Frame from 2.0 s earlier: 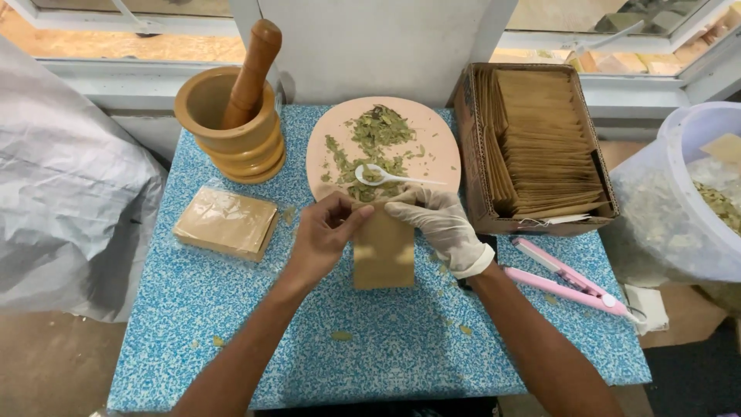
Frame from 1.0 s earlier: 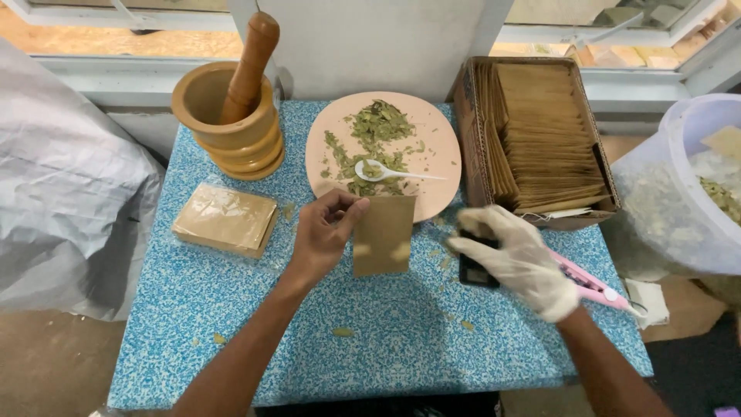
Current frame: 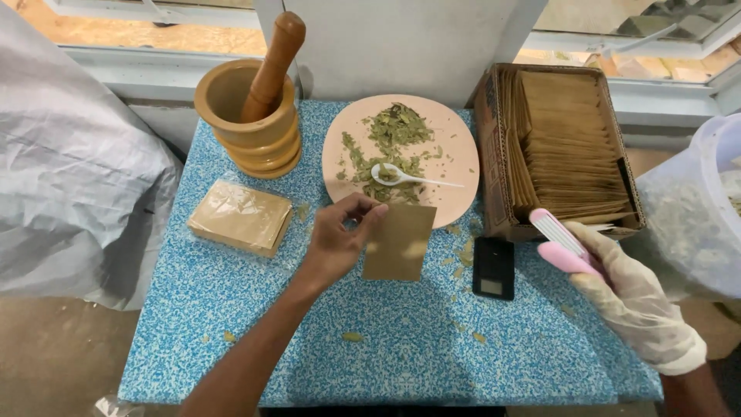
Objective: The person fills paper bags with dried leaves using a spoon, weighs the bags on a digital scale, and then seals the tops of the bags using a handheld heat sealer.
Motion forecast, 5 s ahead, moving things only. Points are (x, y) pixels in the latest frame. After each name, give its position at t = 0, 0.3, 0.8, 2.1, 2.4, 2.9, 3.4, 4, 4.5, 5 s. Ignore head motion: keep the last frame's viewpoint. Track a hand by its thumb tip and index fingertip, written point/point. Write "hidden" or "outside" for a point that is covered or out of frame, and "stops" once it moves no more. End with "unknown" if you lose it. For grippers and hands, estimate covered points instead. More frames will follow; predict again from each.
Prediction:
small brown paper bag: (397, 242) (401, 248) (401, 257) (415, 253) (416, 253) (415, 253) (415, 253) (413, 262) (409, 263) (412, 257)
pink handheld heat sealer: (575, 255) (491, 223) (450, 222) (462, 229) (463, 229) (462, 229) (463, 228) (459, 234) stops
left hand: (383, 214)/(385, 212) (389, 222)/(392, 219) (397, 221)/(395, 224) (395, 222)/(399, 219) (399, 225)/(401, 221) (400, 223)/(401, 221) (400, 223)/(402, 221) (414, 235)/(406, 219) stops
right hand: (567, 275)/(553, 220) (481, 234)/(474, 207) (437, 235)/(433, 209) (434, 243)/(442, 224) (439, 240)/(446, 223) (438, 241)/(445, 225) (435, 242)/(443, 226) (430, 249)/(440, 233) (424, 246)/(431, 233) (436, 242)/(443, 225)

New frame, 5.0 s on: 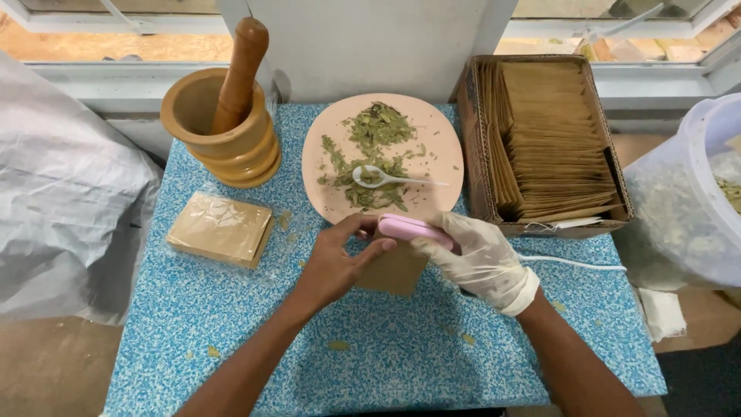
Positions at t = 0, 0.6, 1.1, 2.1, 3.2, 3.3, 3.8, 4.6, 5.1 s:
small brown paper bag: (394, 262) (403, 247) stops
pink handheld heat sealer: (431, 235) (443, 225) stops
left hand: (395, 241)/(385, 227) (385, 233)/(387, 234) (380, 239)/(382, 238) stops
right hand: (419, 245)/(426, 226) (423, 229)/(433, 214) (422, 227)/(433, 213) (426, 228)/(435, 214) stops

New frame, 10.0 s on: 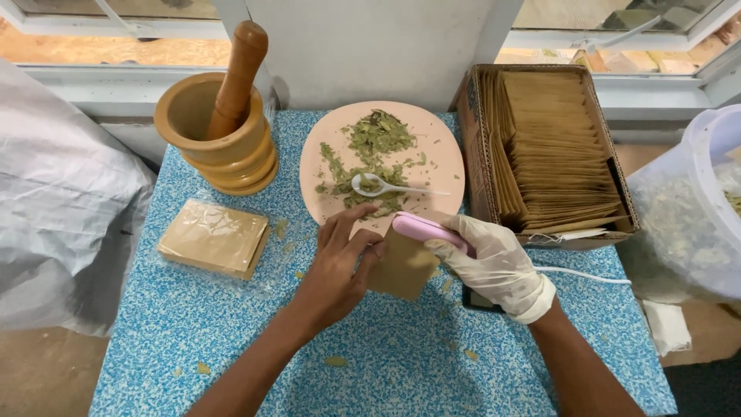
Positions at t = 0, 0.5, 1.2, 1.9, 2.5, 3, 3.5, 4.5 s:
small brown paper bag: (405, 263) (401, 257) (403, 251) (402, 239) (483, 159) (576, 137) (566, 142) (521, 161)
pink handheld heat sealer: (445, 236) (448, 232) (564, 296) (600, 304) stops
left hand: (378, 247)/(379, 252) (376, 242)/(378, 247) (374, 242)/(376, 242) (377, 234)/(377, 231) (487, 180)/(478, 195) (528, 192)/(515, 153) (526, 203)/(506, 158) (511, 206)/(502, 158)
right hand: (431, 243)/(435, 227) (429, 232)/(431, 215) (544, 314)/(549, 254) (456, 260)/(471, 220) (435, 226)/(470, 178) (571, 161)/(596, 143) (564, 166)/(588, 147) (517, 182)/(528, 165)

